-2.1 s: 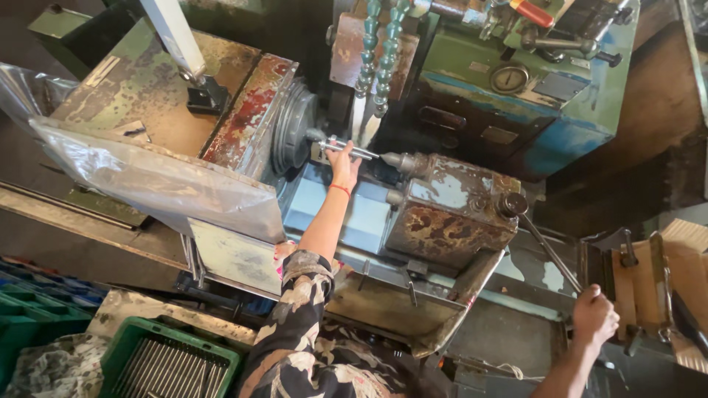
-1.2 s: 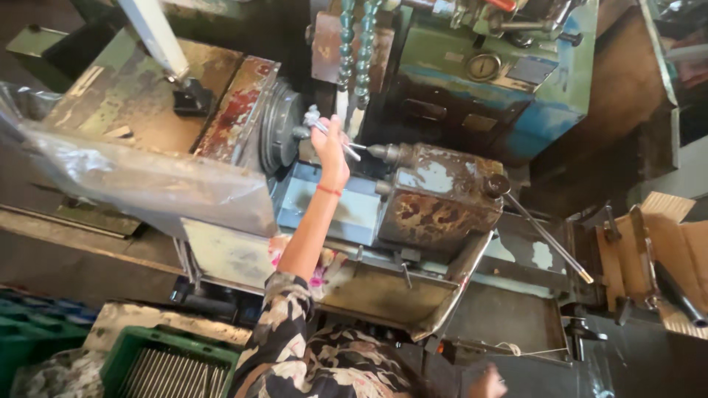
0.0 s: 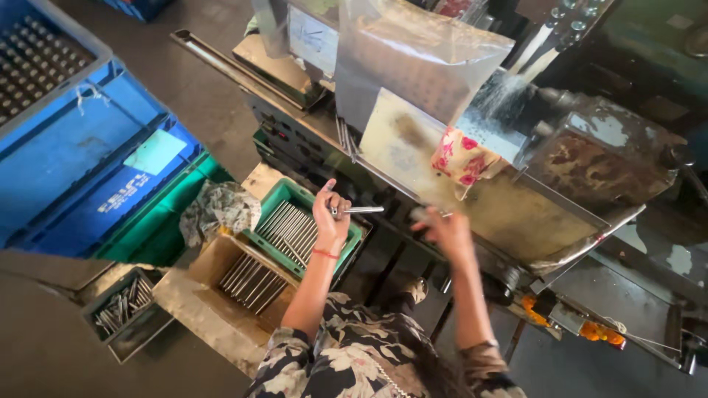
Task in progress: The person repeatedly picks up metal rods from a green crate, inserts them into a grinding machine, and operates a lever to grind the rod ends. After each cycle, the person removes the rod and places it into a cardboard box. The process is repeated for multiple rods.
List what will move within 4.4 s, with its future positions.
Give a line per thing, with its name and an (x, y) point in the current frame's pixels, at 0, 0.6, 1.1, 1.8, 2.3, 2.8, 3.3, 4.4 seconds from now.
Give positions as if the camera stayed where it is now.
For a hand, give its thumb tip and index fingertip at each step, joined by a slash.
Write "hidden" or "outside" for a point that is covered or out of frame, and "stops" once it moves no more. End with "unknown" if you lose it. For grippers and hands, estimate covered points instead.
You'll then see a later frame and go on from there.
small metal gauge: (423, 216) (382, 239) (380, 242) (405, 245) (580, 201) (563, 207) stops
ring-shaped metal drive clamp: (333, 208) (334, 226) (352, 224) (349, 235) (321, 210) (349, 224) (340, 246) (412, 246)
thin metal hex key: hidden hidden hidden hidden hidden (371, 233) (368, 240) (429, 257)
steel rod: (357, 210) (361, 230) (370, 233) (378, 240) (340, 229) (352, 233) (340, 247) hidden
left hand: (329, 188)/(332, 178) (331, 210)/(330, 207) (358, 222)/(358, 217) (351, 214)/(352, 208) (340, 205)/(339, 208) (368, 217)/(358, 234) (360, 234)/(338, 246) (286, 267)/(286, 262)
right hand: (428, 209)/(423, 211) (383, 237)/(384, 239) (379, 235)/(384, 243) (406, 240)/(407, 246) (567, 186)/(581, 194) (385, 228)/(378, 237) (372, 230)/(363, 236) (433, 258)/(432, 255)

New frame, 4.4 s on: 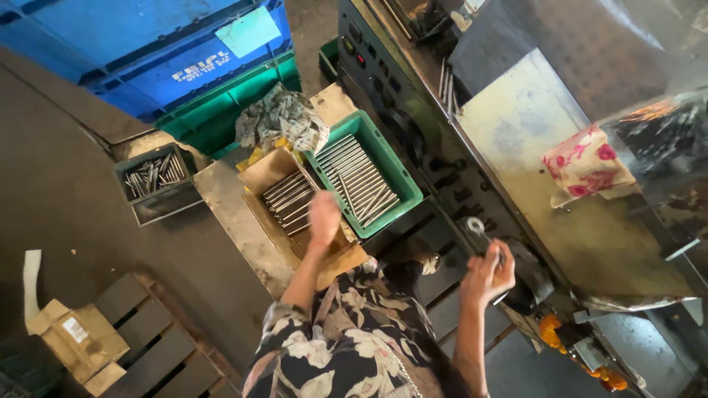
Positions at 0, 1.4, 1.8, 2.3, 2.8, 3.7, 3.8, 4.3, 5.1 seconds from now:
ring-shaped metal drive clamp: (476, 226) (425, 204) (440, 235) (459, 228) (489, 230) (609, 215) (648, 209) (663, 93) (658, 90)
ring-shaped metal drive clamp: hidden hidden hidden hidden hidden hidden hidden (662, 78) (666, 103)
thin metal hex key: (490, 243) (445, 215) (448, 233) (474, 252) (497, 266) (605, 253) (651, 247) hidden hidden
steel rod: hidden hidden hidden hidden hidden hidden hidden (678, 103) (646, 136)
steel rod: hidden (407, 231) (434, 238) (449, 234) (447, 251) (564, 239) (590, 223) (652, 133) (662, 119)
left hand: (335, 197)/(337, 192) (428, 212)/(432, 201) (442, 250)/(445, 233) (476, 242)/(470, 233) (497, 244)/(493, 242) (623, 228)/(609, 227) (653, 212)/(638, 213) (689, 96)/(682, 89) (701, 95)/(687, 89)
right hand: (495, 246)/(494, 242) (450, 224)/(450, 216) (462, 231)/(446, 240) (473, 249)/(479, 243) (492, 270)/(479, 273) (607, 253)/(595, 272) (639, 247)/(642, 263) outside outside

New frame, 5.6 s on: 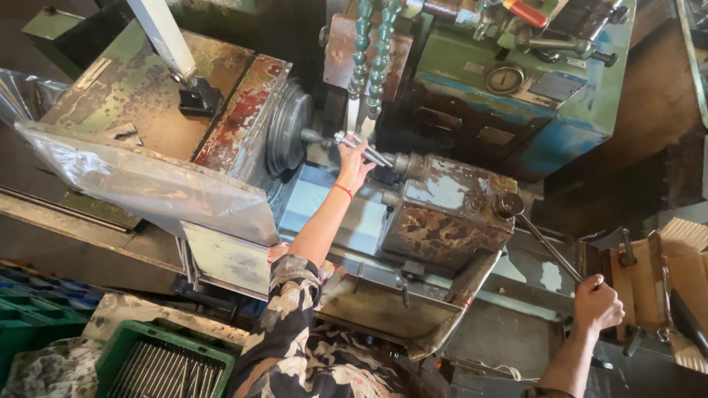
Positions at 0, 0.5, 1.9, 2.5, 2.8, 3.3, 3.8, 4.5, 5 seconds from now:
long metal tailstock lever: (554, 254) (553, 251) (549, 272) stops
ring-shaped metal drive clamp: (341, 138) (323, 146) (311, 149) hidden hidden hidden hidden hidden hidden
ring-shaped metal drive clamp: (353, 138) (332, 143) (247, 276) (153, 375) outside outside outside (265, 364) outside
thin metal hex key: hidden hidden hidden (181, 369) (187, 378) (171, 378) outside (290, 370) outside
steel rod: (372, 153) (352, 153) (250, 280) (166, 390) outside outside outside (171, 392) hidden
steel rod: (363, 153) (346, 155) (338, 158) hidden hidden hidden hidden hidden hidden
left hand: (370, 134)/(354, 126) (351, 136)/(330, 130) (264, 272)/(258, 283) (163, 355)/(167, 375) outside (155, 394)/outside (135, 376)/(139, 390) (168, 380)/(152, 373) (155, 383)/(126, 397)
right hand: (602, 270)/(592, 287) (606, 268)/(596, 286) (463, 364)/(455, 362) (184, 360)/(184, 367) (187, 372)/(181, 381) (171, 375)/(171, 382) outside/(132, 394) (289, 375)/(295, 363) outside

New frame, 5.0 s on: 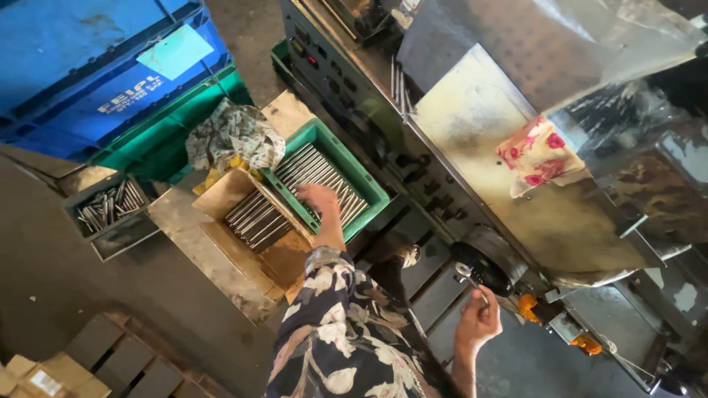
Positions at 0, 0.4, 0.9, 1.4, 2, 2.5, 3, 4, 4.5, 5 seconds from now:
ring-shaped metal drive clamp: (462, 271) (447, 265) (435, 267) (418, 264) (408, 277) (405, 271) (406, 259) (445, 256) (457, 232) (470, 234)
thin metal hex key: (477, 287) (461, 280) (448, 280) (432, 276) (421, 291) (419, 283) (421, 271) (453, 262) (474, 254) (481, 258)
steel rod: hidden hidden hidden hidden hidden hidden (297, 253) (442, 262) (421, 257) (459, 240)
left hand: (317, 184)/(291, 182) (356, 188)/(349, 179) (369, 192)/(368, 183) (276, 240)/(270, 239) (278, 242)/(271, 241) (281, 242)/(274, 234) (312, 247)/(305, 244) (450, 277)/(458, 259) (471, 244)/(464, 241) (489, 251)/(480, 245)
right hand: (476, 293)/(481, 287) (461, 285)/(466, 280) (448, 286)/(453, 281) (430, 282)/(435, 276) (420, 295)/(425, 289) (417, 288)/(423, 282) (418, 275)/(422, 269) (464, 263)/(451, 264) (480, 256)/(476, 249) (482, 259)/(488, 250)

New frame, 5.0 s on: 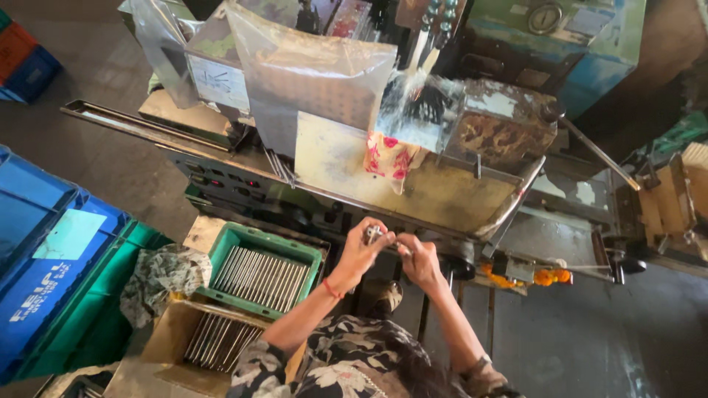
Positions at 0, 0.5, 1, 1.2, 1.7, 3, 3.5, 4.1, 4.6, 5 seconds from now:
ring-shaped metal drive clamp: hidden hidden hidden hidden (405, 68) (412, 68) (407, 63) (417, 38) (357, 155) (317, 212)
ring-shaped metal drive clamp: (372, 232) (384, 222) (407, 196) (420, 171) (424, 90) (402, 74) (397, 70) (400, 68) (403, 65) hidden
thin metal hex key: (398, 247) (411, 243) (431, 215) (443, 192) hidden hidden hidden hidden hidden hidden
steel rod: hidden hidden hidden hidden (423, 71) (430, 75) (426, 70) (431, 63) (359, 158) (318, 214)
steel rod: (367, 242) (366, 259) (389, 240) (399, 216) (432, 115) (418, 87) (413, 82) stops
left hand: (392, 236)/(384, 236) (402, 229)/(396, 228) (424, 197)/(417, 198) (439, 173)/(430, 176) (446, 75)/(439, 80) (430, 64)/(411, 61) (424, 59)/(403, 56) (433, 42)/(425, 49) (369, 155)/(370, 163) (331, 209)/(317, 212)
right hand: (398, 247)/(400, 238) (407, 252)/(399, 262) (430, 219)/(425, 237) (447, 194)/(436, 214) (614, 137)/(620, 147) (642, 159)/(633, 175) (628, 172)/(623, 191) (553, 248)/(540, 254) (530, 257)/(519, 261) (474, 243)/(476, 239)

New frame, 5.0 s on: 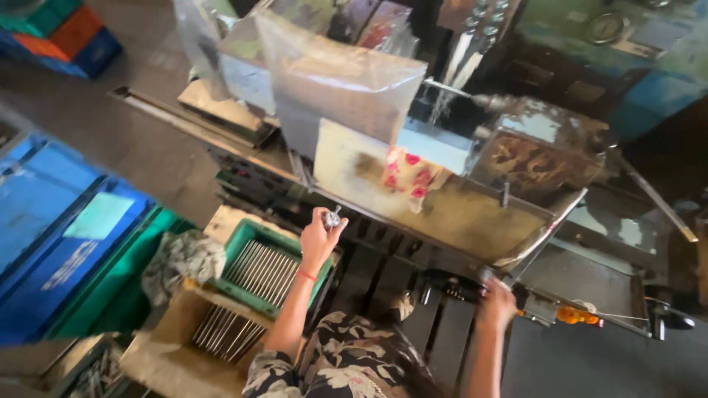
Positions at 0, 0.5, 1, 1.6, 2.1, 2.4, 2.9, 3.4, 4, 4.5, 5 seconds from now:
ring-shaped metal drive clamp: (330, 220) (281, 260) (262, 271) (306, 230) (374, 287) (362, 299) (336, 285) (337, 273) (338, 273) (347, 287) (352, 282)
thin metal hex key: hidden (308, 256) (287, 259) (332, 231) (396, 292) (384, 304) (358, 288) (363, 277) (367, 280) (385, 291) (380, 303)
steel rod: (330, 222) (282, 263) (263, 273) (291, 288) hidden hidden hidden hidden hidden hidden hidden
steel rod: hidden hidden hidden hidden hidden (272, 347) (274, 318) (333, 300) (324, 309) (345, 294) (339, 322)
left hand: (344, 219)/(330, 220) (297, 242)/(293, 261) (276, 247)/(278, 266) (302, 278)/(297, 268) (248, 329)/(251, 338) (276, 343)/(271, 355) (275, 295)/(284, 297) (349, 279)/(345, 264) (359, 275)/(354, 275) (373, 290)/(365, 286) (370, 284)/(366, 280)
right hand: (491, 272)/(494, 268) (319, 248)/(313, 260) (294, 253)/(287, 254) (336, 231)/(335, 228) (400, 295)/(400, 291) (386, 309)/(389, 302) (359, 290)/(360, 284) (374, 282)/(368, 277) (370, 282)/(374, 280) (384, 296)/(385, 283) (374, 319)/(370, 323)

